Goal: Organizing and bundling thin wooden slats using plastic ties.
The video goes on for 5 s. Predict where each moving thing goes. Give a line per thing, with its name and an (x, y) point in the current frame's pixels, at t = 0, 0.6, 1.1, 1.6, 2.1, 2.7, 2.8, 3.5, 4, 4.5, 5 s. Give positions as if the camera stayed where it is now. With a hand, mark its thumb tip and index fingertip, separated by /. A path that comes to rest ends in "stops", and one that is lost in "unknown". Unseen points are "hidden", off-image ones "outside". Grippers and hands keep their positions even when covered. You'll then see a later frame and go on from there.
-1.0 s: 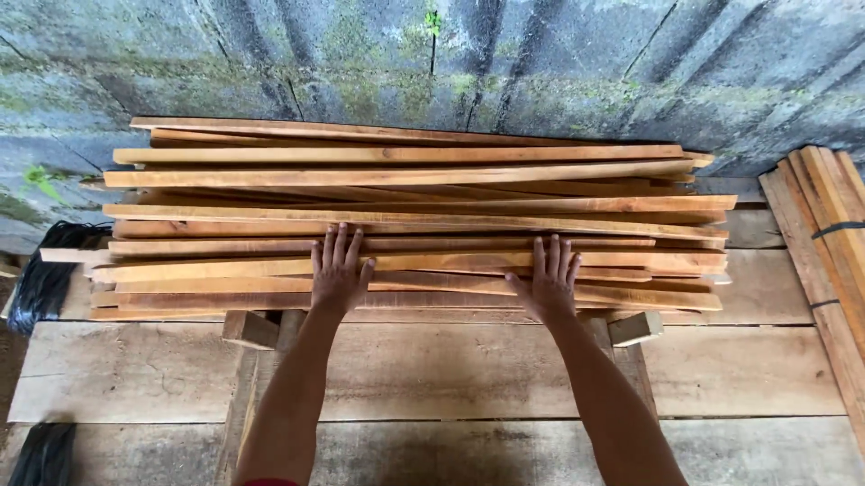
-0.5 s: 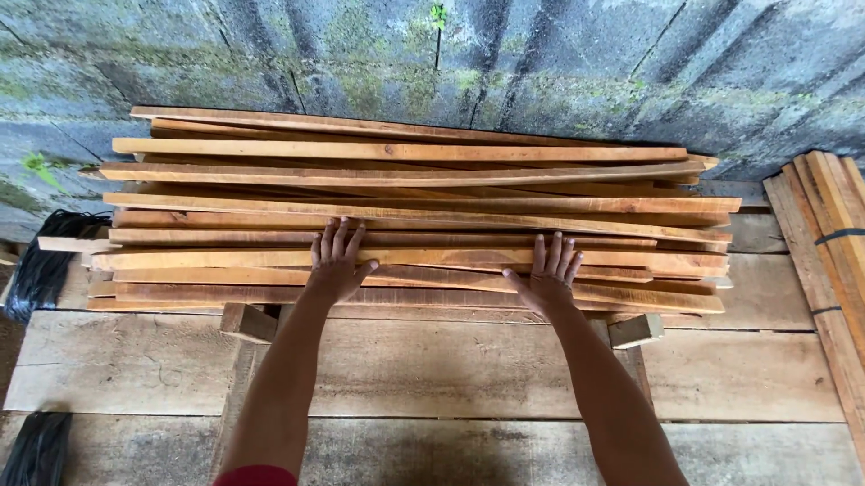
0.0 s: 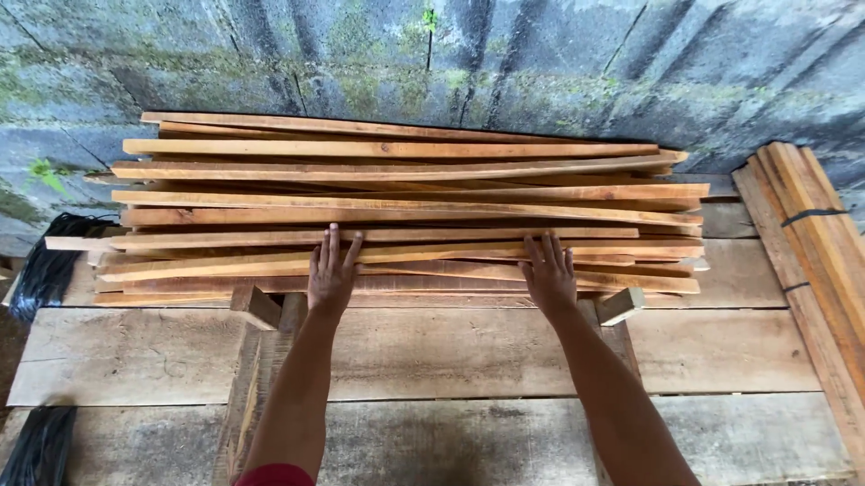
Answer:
long golden wooden slat: (403, 252) (389, 272) (404, 365) (406, 346) (403, 342) (405, 358) (410, 354) stops
left hand: (362, 262)/(360, 232) (325, 276)/(321, 261) (337, 382)/(332, 363) (361, 363)/(338, 343) (362, 352)/(342, 337) (431, 368)/(427, 349) (427, 366)/(423, 346) (325, 348)/(324, 340) (317, 329)/(315, 327) (312, 291)/(302, 259) (320, 298)/(302, 261)
right hand: (522, 263)/(526, 237) (552, 289)/(562, 278) (565, 371)/(579, 361) (517, 359)/(534, 337) (510, 352)/(524, 333) (433, 368)/(436, 352) (439, 369)/(441, 352) (549, 332)/(548, 330) (551, 333)/(561, 333) (506, 282)/(520, 243) (493, 285)/(509, 251)

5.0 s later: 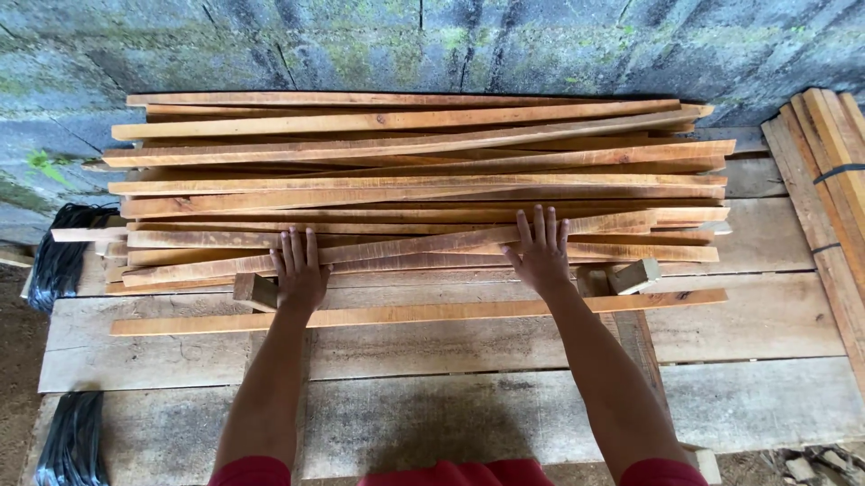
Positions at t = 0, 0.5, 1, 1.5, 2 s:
brownish saw-marked wooden slat: (395, 247) (407, 245) (421, 267) (430, 289) (431, 306)
left hand: (329, 266)/(308, 230) (330, 264)/(312, 238) (352, 294)/(335, 265) (351, 314)/(343, 287) (369, 326)/(360, 306)
right hand: (504, 248)/(520, 212) (552, 256)/(563, 231) (575, 285)/(579, 252) (583, 304)/(587, 281) (549, 320)/(560, 297)

